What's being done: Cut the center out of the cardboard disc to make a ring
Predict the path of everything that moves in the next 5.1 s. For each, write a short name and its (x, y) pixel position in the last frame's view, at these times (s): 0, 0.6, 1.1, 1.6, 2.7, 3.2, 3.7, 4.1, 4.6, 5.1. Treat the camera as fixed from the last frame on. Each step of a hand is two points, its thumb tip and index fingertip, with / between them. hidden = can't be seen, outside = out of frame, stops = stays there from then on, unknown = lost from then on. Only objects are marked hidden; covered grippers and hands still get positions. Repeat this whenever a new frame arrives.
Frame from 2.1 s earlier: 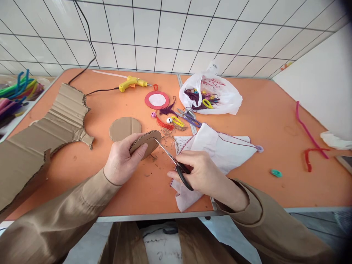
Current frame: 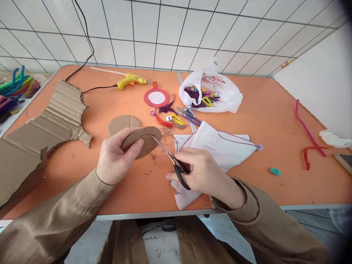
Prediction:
left hand: (143, 140)/(146, 132) (145, 143)/(150, 135) (144, 143)/(150, 134) (137, 130)/(135, 125) (142, 141)/(143, 135) (143, 141)/(144, 131) (145, 145)/(149, 135) (144, 146)/(150, 134) stops

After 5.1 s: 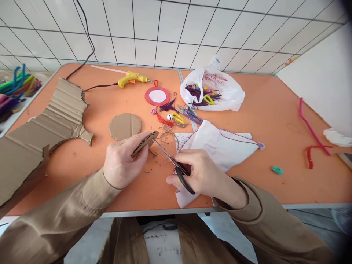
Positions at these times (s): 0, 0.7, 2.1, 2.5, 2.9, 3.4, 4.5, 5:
cardboard disc with circular cut: (145, 144) (143, 141) (146, 143) (145, 144) (144, 144) (143, 143) (150, 170) (147, 161)
black-handled scissors: (174, 163) (175, 162) (174, 162) (175, 162) (175, 160) (176, 161) (190, 141) (194, 137)
left hand: (144, 146)/(152, 134) (143, 143)/(151, 132) (145, 145)/(153, 135) (145, 146)/(154, 135) (145, 146)/(153, 134) (147, 140)/(147, 132) (151, 154)/(147, 150) (147, 147)/(144, 142)
right hand: (168, 176)/(187, 175) (169, 172)/(190, 172) (167, 175)/(186, 173) (169, 173)/(187, 173) (169, 171)/(189, 172) (172, 168)/(191, 172) (198, 154)/(172, 144) (197, 146)/(177, 139)

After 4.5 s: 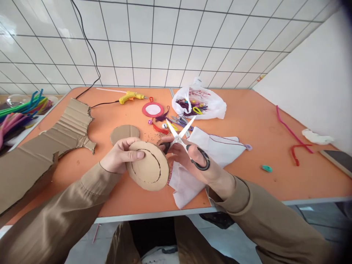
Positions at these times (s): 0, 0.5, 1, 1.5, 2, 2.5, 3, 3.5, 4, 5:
cardboard disc with circular cut: (147, 166) (144, 157) (152, 158) (155, 140) (154, 142) (144, 133) (137, 128) (139, 129) (141, 131) (134, 128)
black-handled scissors: (179, 139) (180, 134) (173, 137) (183, 132) (182, 135) (178, 134) (172, 146) (171, 148) (170, 150) (170, 153)
left hand: (148, 151)/(145, 149) (144, 143)/(142, 141) (159, 146)/(157, 143) (151, 137)/(156, 127) (153, 138)/(157, 131) (144, 131)/(142, 124) (138, 126)/(136, 117) (140, 130)/(141, 122) (143, 132)/(142, 125) (134, 126)/(133, 119)
right hand: (185, 147)/(166, 144) (181, 138)/(169, 138) (167, 151)/(167, 146) (171, 140)/(170, 135) (168, 142)/(169, 140) (167, 144)/(167, 133) (169, 150)/(164, 157) (165, 153)/(174, 162) (164, 153)/(175, 163) (165, 157)/(168, 167)

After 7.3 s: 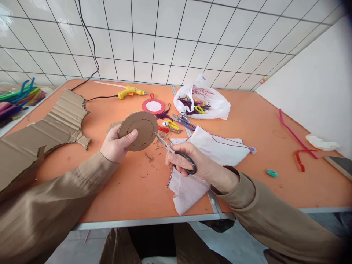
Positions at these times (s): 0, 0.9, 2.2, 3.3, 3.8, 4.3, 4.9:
left hand: (140, 130)/(140, 125) (138, 129)/(140, 123) (137, 127)/(137, 121) (140, 129)/(140, 126) (142, 133)/(144, 128) (144, 137)/(147, 128) (143, 137)/(145, 130)
right hand: (162, 156)/(171, 167) (169, 156)/(171, 167) (165, 157)/(168, 169) (165, 161)/(173, 168) (164, 160)/(177, 168) (165, 161)/(178, 171) (169, 158)/(173, 171)

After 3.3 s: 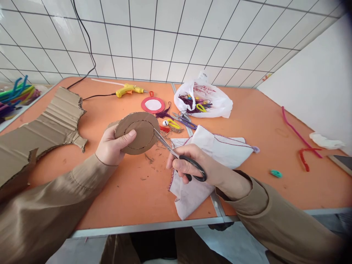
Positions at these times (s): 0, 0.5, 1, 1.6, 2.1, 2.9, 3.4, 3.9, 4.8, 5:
cardboard disc with circular cut: (137, 133) (138, 135) (139, 136) (139, 137) (140, 138) (140, 139) (138, 135) (138, 133) (132, 124) (134, 125)
left hand: (139, 129)/(139, 126) (141, 134)/(143, 128) (143, 138)/(146, 128) (143, 138)/(145, 130) (145, 141)/(148, 136) (146, 142)/(148, 133) (141, 133)/(141, 129) (136, 130)/(136, 123) (127, 122)/(128, 114) (129, 124)/(131, 117)
right hand: (166, 165)/(175, 170) (165, 163)/(179, 170) (166, 165)/(180, 173) (171, 161)/(175, 174) (167, 162)/(176, 174) (171, 161)/(178, 175) (164, 169)/(176, 172) (159, 170)/(169, 168) (177, 164)/(170, 171) (174, 163)/(170, 172)

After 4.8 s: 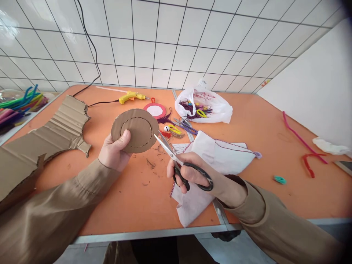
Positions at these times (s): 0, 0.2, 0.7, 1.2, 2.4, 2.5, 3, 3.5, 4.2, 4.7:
cardboard disc with circular cut: (135, 131) (137, 132) (140, 136) (141, 137) (131, 130) (133, 132) (140, 138) stops
left hand: (131, 129)/(132, 121) (133, 130)/(134, 123) (143, 139)/(143, 129) (144, 139)/(143, 131) (133, 131)/(133, 122) (133, 130)/(133, 121) (140, 135)/(140, 128) (145, 142)/(144, 133) (144, 141)/(144, 130) (144, 138)/(143, 131)
right hand: (179, 170)/(172, 177) (176, 169)/(172, 177) (171, 168)/(173, 177) (165, 172)/(172, 176) (172, 178)/(167, 178) (179, 172)/(169, 174) (174, 171)/(172, 176) (165, 176)/(171, 175) (170, 173)/(172, 174) (167, 173)/(171, 173)

